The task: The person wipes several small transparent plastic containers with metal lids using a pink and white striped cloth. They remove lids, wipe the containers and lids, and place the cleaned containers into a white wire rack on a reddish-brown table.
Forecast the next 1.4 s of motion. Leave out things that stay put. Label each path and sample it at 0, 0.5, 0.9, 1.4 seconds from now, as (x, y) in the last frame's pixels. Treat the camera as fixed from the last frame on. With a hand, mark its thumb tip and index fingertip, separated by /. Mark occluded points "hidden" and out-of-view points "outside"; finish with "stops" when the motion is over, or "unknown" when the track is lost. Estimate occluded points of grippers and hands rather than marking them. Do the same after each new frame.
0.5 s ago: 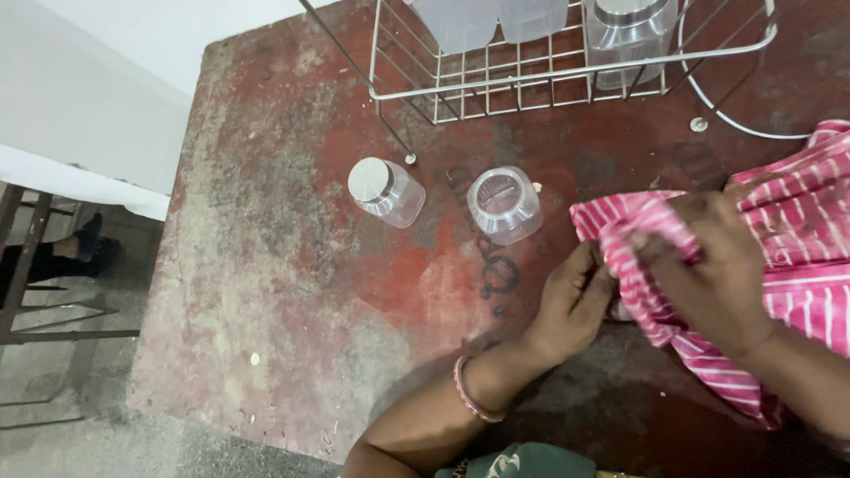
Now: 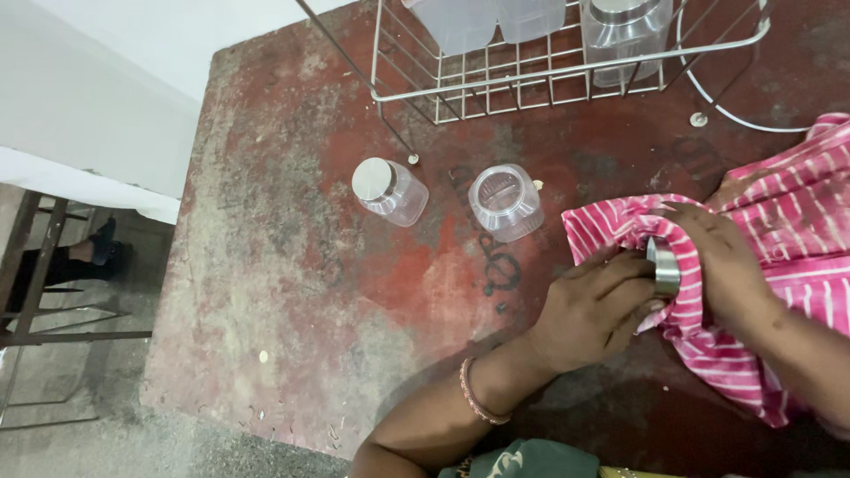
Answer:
round metal lid: (663, 267) (643, 261) (612, 257) (579, 253)
left hand: (653, 303)/(653, 285) (651, 302)/(646, 301) (603, 262)/(629, 238) (554, 240)/(606, 240)
right hand: (673, 214)/(648, 206) (694, 218)/(662, 220) (652, 251)/(657, 262) (608, 301)/(592, 257)

